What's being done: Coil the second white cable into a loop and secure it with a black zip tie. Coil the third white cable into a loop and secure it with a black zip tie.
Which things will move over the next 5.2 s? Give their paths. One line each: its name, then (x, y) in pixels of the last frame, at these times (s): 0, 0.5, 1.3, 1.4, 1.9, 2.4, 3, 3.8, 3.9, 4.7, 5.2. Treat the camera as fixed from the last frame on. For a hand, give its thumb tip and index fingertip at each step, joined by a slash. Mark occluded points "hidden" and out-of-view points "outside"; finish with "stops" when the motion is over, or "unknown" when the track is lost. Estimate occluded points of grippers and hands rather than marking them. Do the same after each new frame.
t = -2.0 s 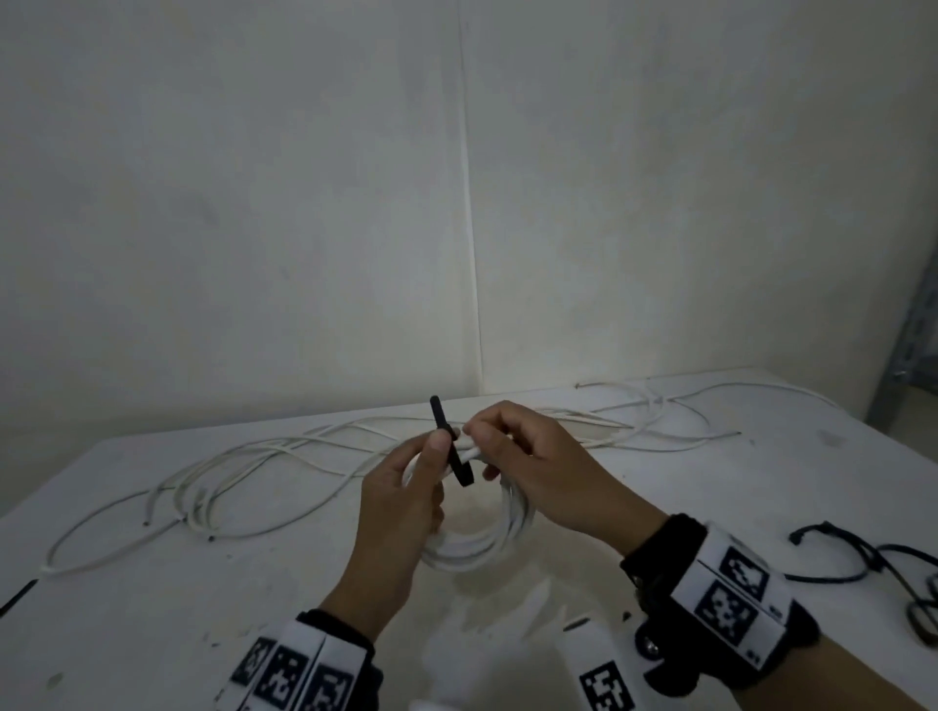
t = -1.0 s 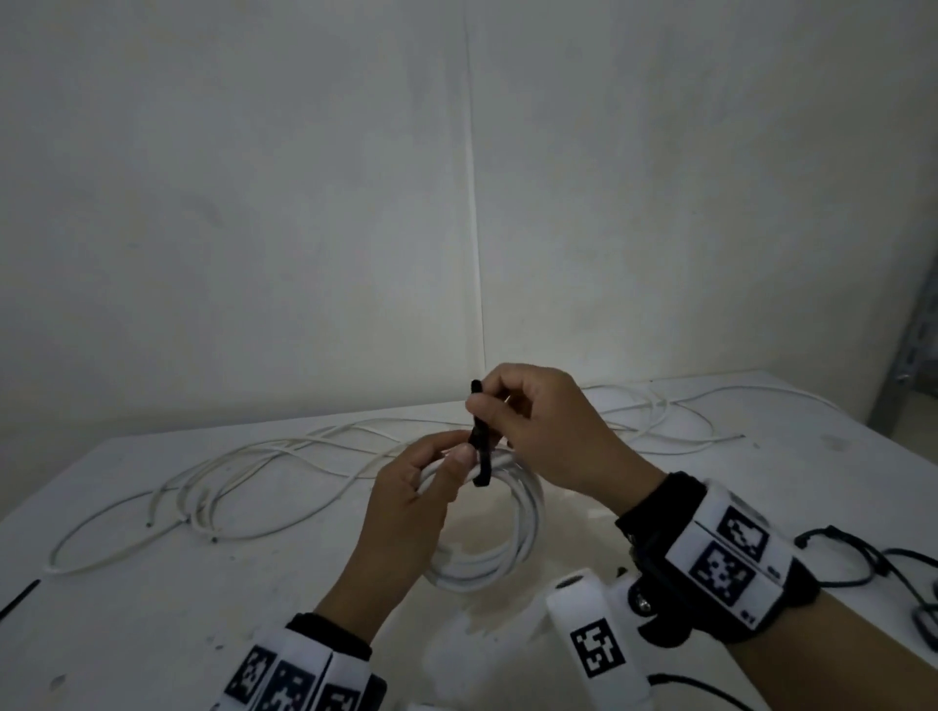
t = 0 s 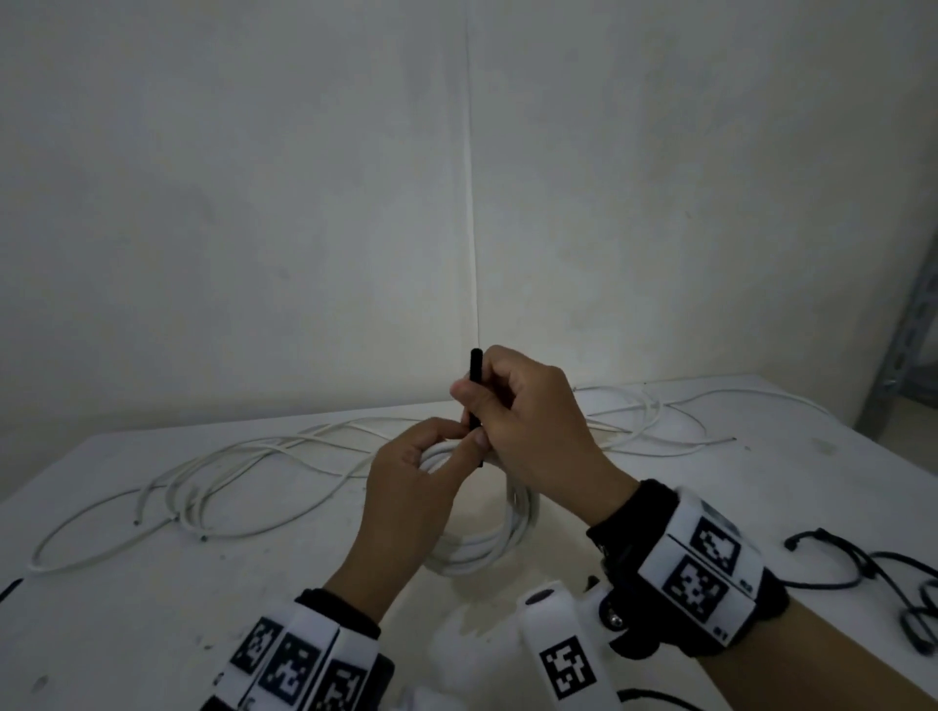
coiled white cable: (481, 510) (427, 508) (336, 512) (306, 517) (228, 567) (52, 671) outside outside stops
black zip tie: (476, 403) (412, 399) (328, 415) (302, 420) (235, 470) (88, 573) outside (2, 609) stops
long white cable: (334, 491) (334, 491) (334, 491) (334, 491) (334, 491) (334, 491) (334, 491) (334, 491) (334, 491) (292, 410) (311, 359)
left hand: (479, 431)/(489, 442) (426, 423)/(429, 429) (280, 459)/(313, 483) (253, 462)/(279, 495) (182, 529)/(208, 521) (8, 626)/(38, 613) outside (191, 531)/(196, 513) (225, 523)/(229, 503) (227, 450)/(211, 478) (212, 424)/(213, 459)
right hand: (450, 380)/(469, 398) (452, 388)/(425, 414) (368, 426)/(330, 437) (339, 447)/(306, 432) (251, 515)/(236, 475) (248, 550)/(270, 511) (260, 567)/(283, 534) (333, 497)/(328, 461) (335, 492)/(327, 458) (425, 401)/(427, 410) (479, 367)/(472, 370)

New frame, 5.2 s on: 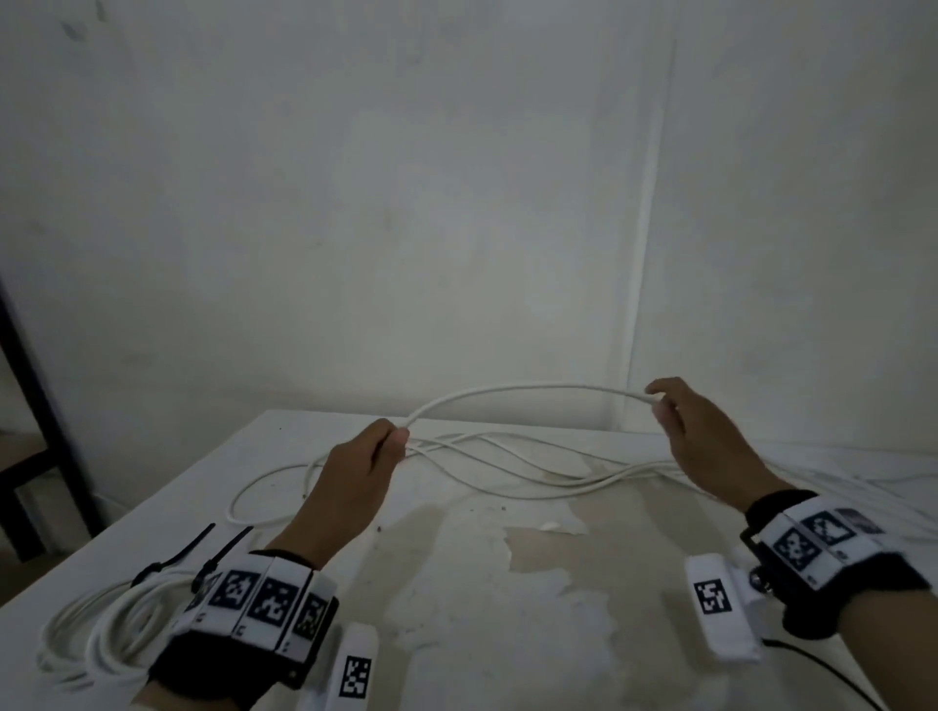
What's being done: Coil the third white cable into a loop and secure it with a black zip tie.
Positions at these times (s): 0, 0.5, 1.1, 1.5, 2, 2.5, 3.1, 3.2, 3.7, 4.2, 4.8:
long white cable: (535, 386) (572, 377) (526, 496) (547, 468) (589, 501) (585, 489) (595, 499) (600, 496) (597, 498) (588, 493) (598, 496)
left hand: (400, 426)/(398, 459) (390, 414)/(415, 431) (451, 401)/(475, 407) (526, 434)/(554, 458) (561, 451)/(553, 470) (551, 440)/(543, 460) (524, 460)/(532, 472) (534, 459)/(533, 469) (560, 468)/(559, 491) (546, 443)/(529, 467) (562, 445)/(546, 462)
right hand: (653, 405)/(644, 407) (676, 378)/(677, 383) (538, 489)/(541, 502) (543, 449)/(544, 453) (555, 435)/(562, 451) (569, 423)/(557, 442) (585, 430)/(582, 448) (588, 425)/(585, 443) (595, 432)/(596, 450) (587, 433)/(591, 455) (601, 439)/(603, 458)

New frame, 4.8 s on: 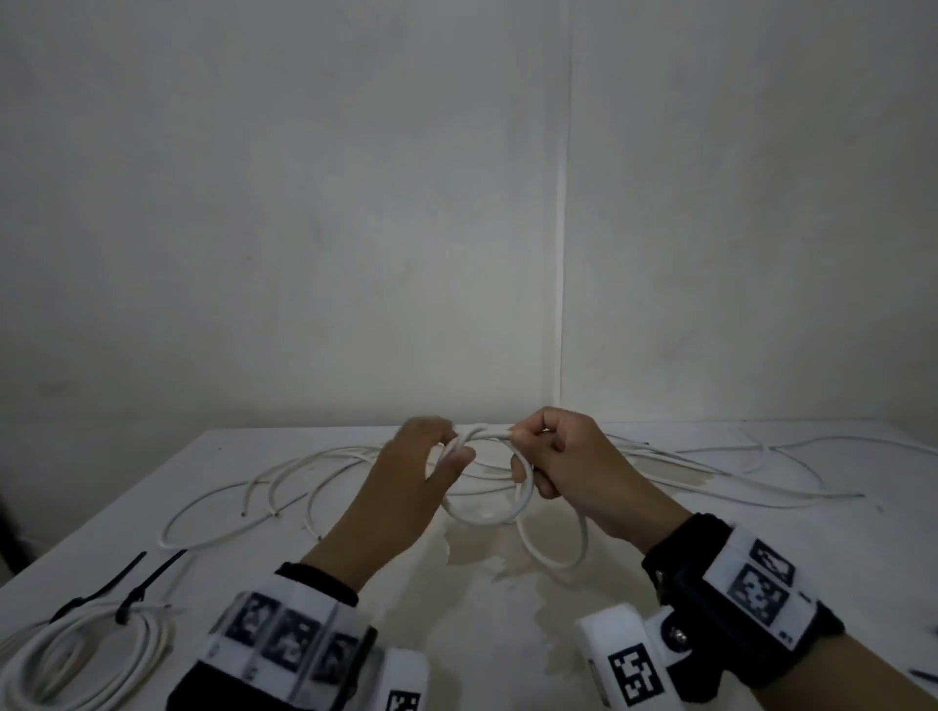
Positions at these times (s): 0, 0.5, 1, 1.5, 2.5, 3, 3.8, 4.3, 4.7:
long white cable: (491, 479) (493, 474) (487, 481) (421, 433) (402, 468) (459, 490) (475, 472) (475, 474) (468, 478)
left hand: (473, 437)/(461, 454) (445, 427)/(474, 466) (462, 431)/(456, 472) (363, 396)/(345, 432) (390, 417)/(398, 462) (450, 430)/(447, 482) (438, 411)/(450, 466) (434, 407)/(442, 456) (428, 411)/(433, 465)
right hand: (509, 428)/(510, 445) (514, 419)/(516, 434) (511, 421)/(522, 427) (558, 398)/(560, 409) (407, 491)/(413, 505) (461, 422)/(464, 431) (472, 421)/(474, 444) (473, 420)/(470, 438) (483, 423)/(465, 437)

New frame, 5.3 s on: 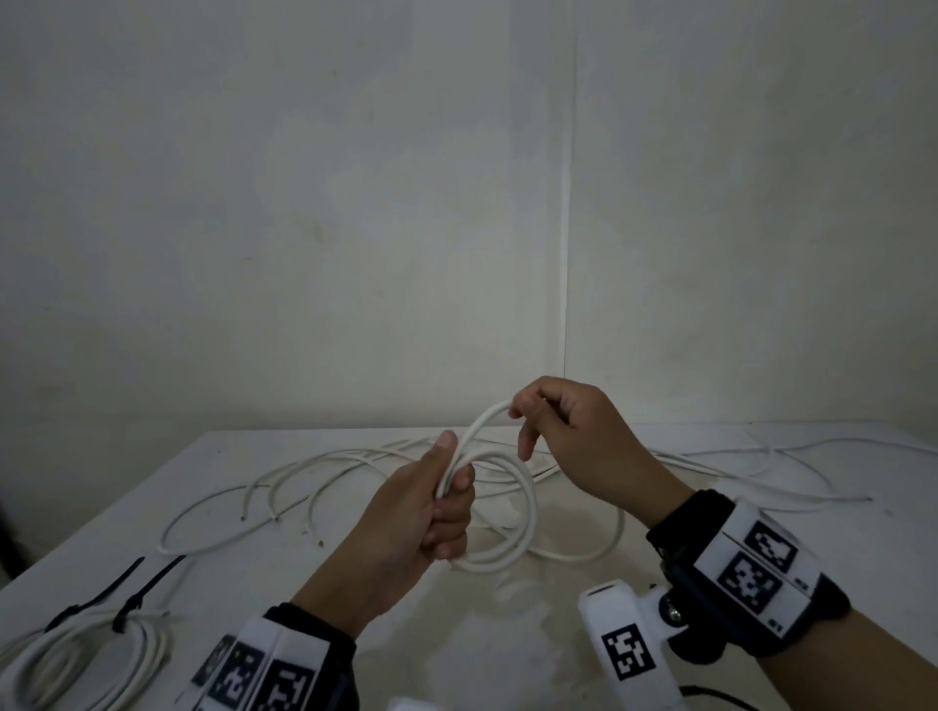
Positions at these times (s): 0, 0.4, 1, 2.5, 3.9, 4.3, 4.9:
long white cable: (487, 501) (484, 485) (351, 437) (465, 489) (420, 453) (457, 447) (455, 451)
left hand: (455, 425)/(464, 488) (447, 413)/(447, 466) (298, 391)/(310, 425) (426, 429)/(445, 475) (369, 405)/(377, 449) (402, 408)/(429, 448) (393, 416)/(427, 450)
right hand: (515, 392)/(510, 420) (519, 392)/(511, 415) (480, 531)/(469, 507) (470, 455)/(476, 479) (479, 475)/(473, 489) (493, 442)/(470, 454) (511, 435)/(477, 463)

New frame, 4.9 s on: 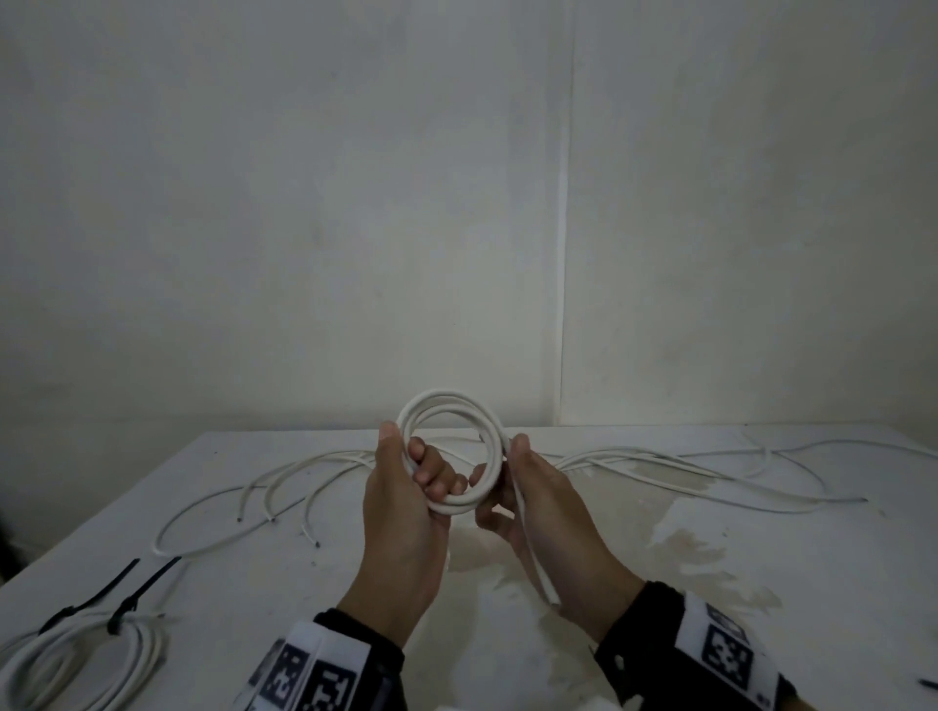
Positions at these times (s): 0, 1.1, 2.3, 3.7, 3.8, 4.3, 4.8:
long white cable: (451, 452) (473, 514) (490, 493) (472, 477) (478, 498) (481, 512) (494, 525)
left hand: (390, 416)/(423, 451) (421, 433)/(427, 502) (441, 425)/(434, 488) (421, 453)/(458, 462) (432, 484)/(467, 483) (435, 461)/(441, 514) (455, 444)/(486, 504)
right hand: (508, 436)/(474, 464) (495, 442)/(494, 479) (513, 430)/(479, 479) (502, 452)/(490, 408) (503, 456)/(485, 417) (490, 454)/(491, 417) (480, 453)/(469, 464)

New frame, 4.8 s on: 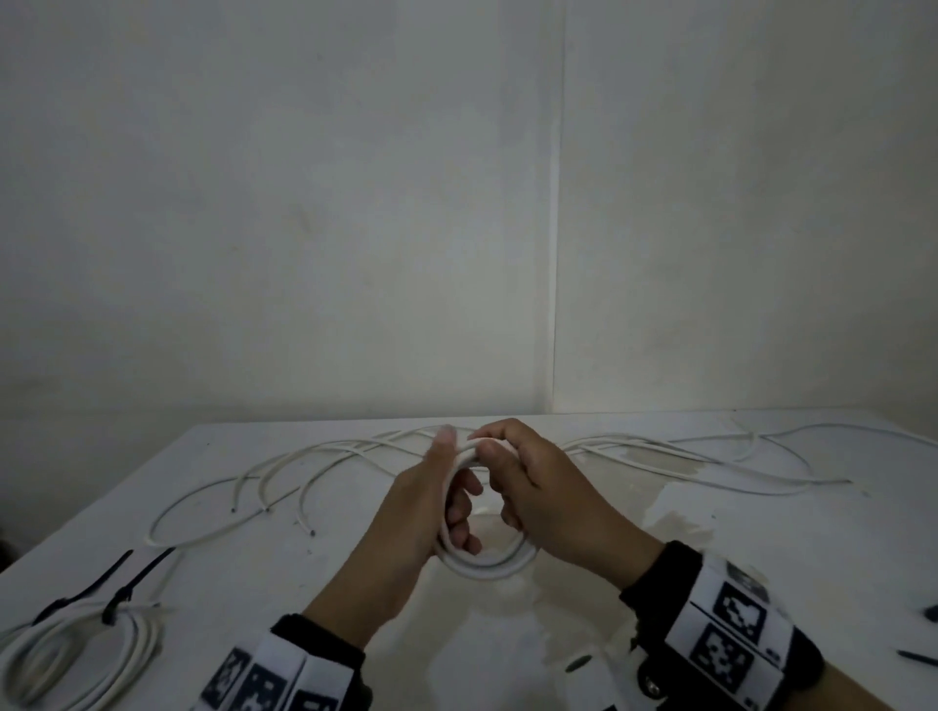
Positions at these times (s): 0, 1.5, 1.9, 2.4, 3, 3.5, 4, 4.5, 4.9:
long white cable: (488, 509) (683, 513) (740, 537) (749, 540) (692, 530) (620, 526) (554, 514) (543, 526) (548, 510)
black zip tie: hidden outside outside outside outside (876, 601) (597, 526) (585, 549) (566, 547)
left hand: (449, 430)/(480, 489) (637, 441)/(644, 494) (702, 467)/(704, 517) (709, 467)/(711, 519) (655, 459)/(659, 513) (578, 462)/(579, 511) (519, 480)/(525, 539) (510, 471)/(548, 477) (512, 462)/(535, 480)
right hand: (474, 438)/(463, 449) (759, 472)/(716, 471) outside/(934, 552) outside outside (660, 541)/(683, 553) (554, 523)/(583, 522) (543, 522)/(588, 533) (537, 572)/(510, 552)

